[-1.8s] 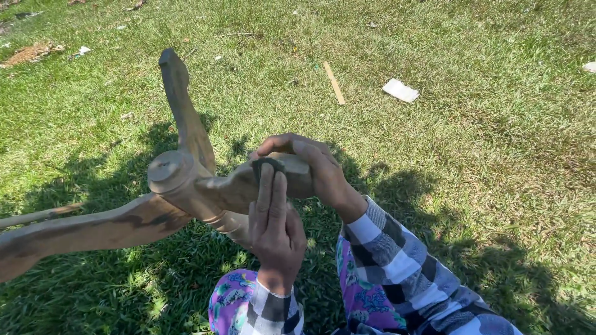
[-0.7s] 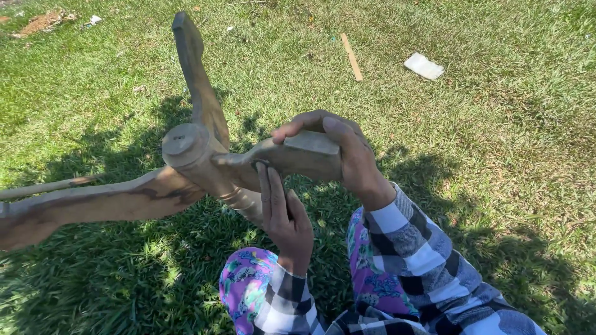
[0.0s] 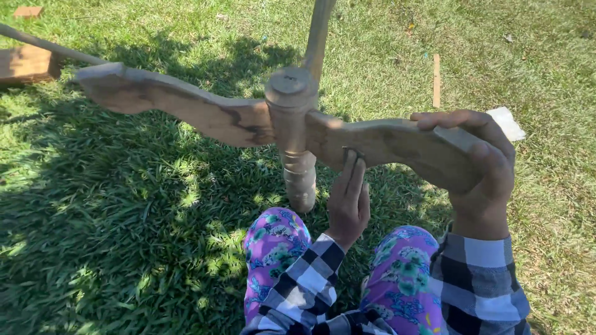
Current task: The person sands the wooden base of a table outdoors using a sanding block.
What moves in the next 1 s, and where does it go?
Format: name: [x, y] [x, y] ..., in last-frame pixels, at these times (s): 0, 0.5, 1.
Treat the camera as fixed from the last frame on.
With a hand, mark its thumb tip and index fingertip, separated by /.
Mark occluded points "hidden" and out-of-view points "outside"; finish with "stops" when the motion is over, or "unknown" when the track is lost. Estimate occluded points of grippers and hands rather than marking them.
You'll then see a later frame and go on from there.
three-legged wooden table base: [292, 121] [274, 121] [276, 124]
dark folded sandpaper: [350, 152] [320, 153] [289, 171]
left hand: [363, 185]/[359, 160] [335, 175]/[324, 152] [295, 172]/[290, 157]
right hand: [479, 144]/[444, 126] [472, 141]/[446, 120] [483, 139]/[455, 117]

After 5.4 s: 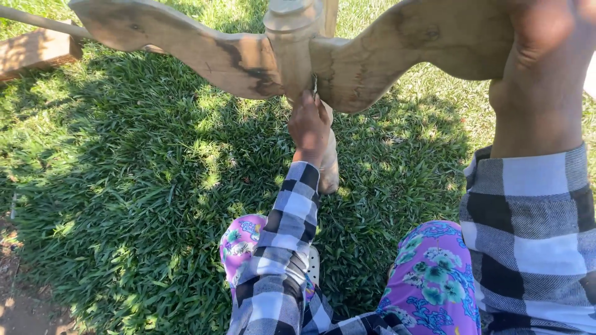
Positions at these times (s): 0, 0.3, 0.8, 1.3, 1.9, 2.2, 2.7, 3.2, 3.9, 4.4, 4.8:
three-legged wooden table base: hidden [305, 66] [302, 72] [303, 71] [297, 72] [290, 68] [293, 70] [294, 75] [291, 75] [293, 77] [305, 89]
dark folded sandpaper: [315, 88] [318, 68] [318, 95] [317, 90] [314, 93] [306, 69] [298, 86] [311, 98] [303, 79] [306, 94] [315, 137]
left hand: [319, 97]/[313, 93] [320, 80]/[315, 80] [324, 110]/[314, 100] [320, 109]/[311, 100] [315, 107]/[305, 94] [309, 89]/[303, 93] [307, 99]/[300, 100] [314, 107]/[305, 100] [303, 88]/[297, 90] [306, 104]/[299, 102] [307, 127]/[300, 112]

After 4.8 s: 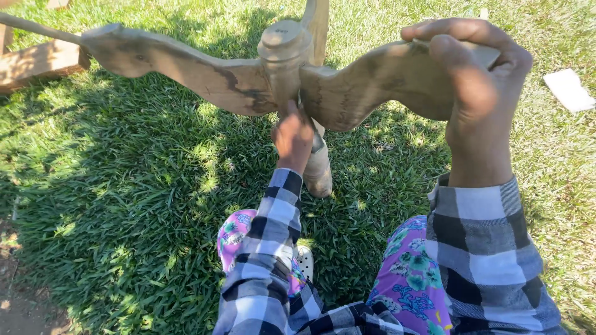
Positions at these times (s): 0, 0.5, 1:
dark folded sandpaper: [310, 128] [305, 121] [299, 175]
left hand: [302, 119]/[295, 104] [304, 137]/[297, 127] [297, 154]/[292, 157]
right hand: [445, 43]/[427, 33] [435, 49]/[429, 38] [488, 51]/[469, 37]

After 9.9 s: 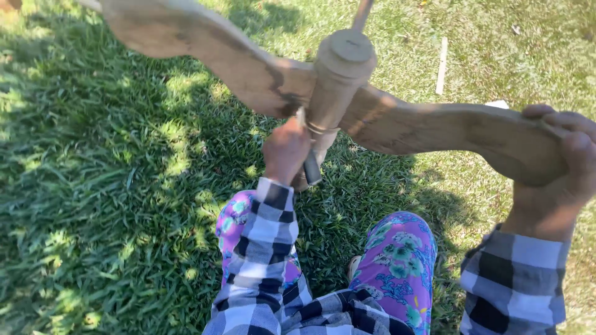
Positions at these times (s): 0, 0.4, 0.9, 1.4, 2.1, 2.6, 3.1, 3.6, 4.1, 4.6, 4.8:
three-legged wooden table base: [333, 95] [377, 81] [461, 74] [490, 61] [522, 60] [516, 59] [523, 60] [505, 61] [499, 59] [494, 62] [493, 60]
dark folded sandpaper: [309, 158] [304, 155] [308, 148] [300, 152] [301, 151] [305, 151] [312, 164] [303, 156] [299, 155] [297, 160] [297, 153]
left hand: [306, 128]/[300, 130] [300, 134]/[291, 135] [302, 129]/[306, 126] [304, 120]/[301, 122] [302, 112]/[300, 115] [307, 113]/[303, 117] [318, 124]/[308, 130] [304, 112]/[301, 116] [299, 115]/[298, 118] [306, 129]/[307, 130] [299, 120]/[301, 120]
right hand: [574, 146]/[553, 135] [570, 141]/[545, 123] outside/[560, 108] outside/[583, 118] outside/[595, 117] outside/[593, 120] outside/[589, 118] outside/[588, 132] outside/[594, 126] outside/[584, 131] outside/[588, 131]

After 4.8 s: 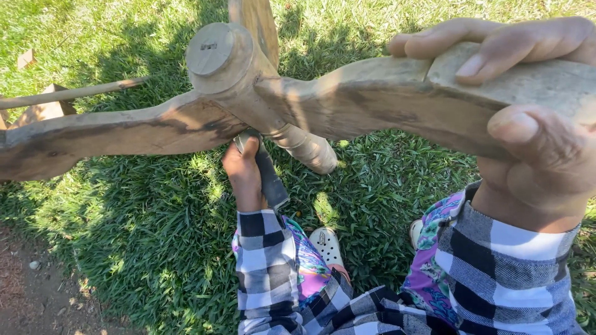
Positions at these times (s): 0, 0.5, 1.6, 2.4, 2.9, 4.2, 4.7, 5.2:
three-legged wooden table base: [245, 93] [251, 94] [244, 106] [255, 99] [245, 104] hidden [235, 120] [230, 121]
dark folded sandpaper: [267, 173] [274, 180] [309, 179] [294, 179] [284, 182] [304, 165] [297, 166] [291, 163]
left hand: [254, 141]/[257, 139] [263, 145]/[266, 144] [296, 139]/[298, 139] [281, 141]/[285, 143] [269, 146]/[274, 150] [279, 134]/[279, 138] [268, 137]/[269, 136] [265, 135]/[266, 134]
right hand: [504, 145]/[476, 102] [508, 150]/[482, 106] [479, 165]/[460, 112] [477, 150]/[466, 106] [502, 153]/[475, 104] unknown

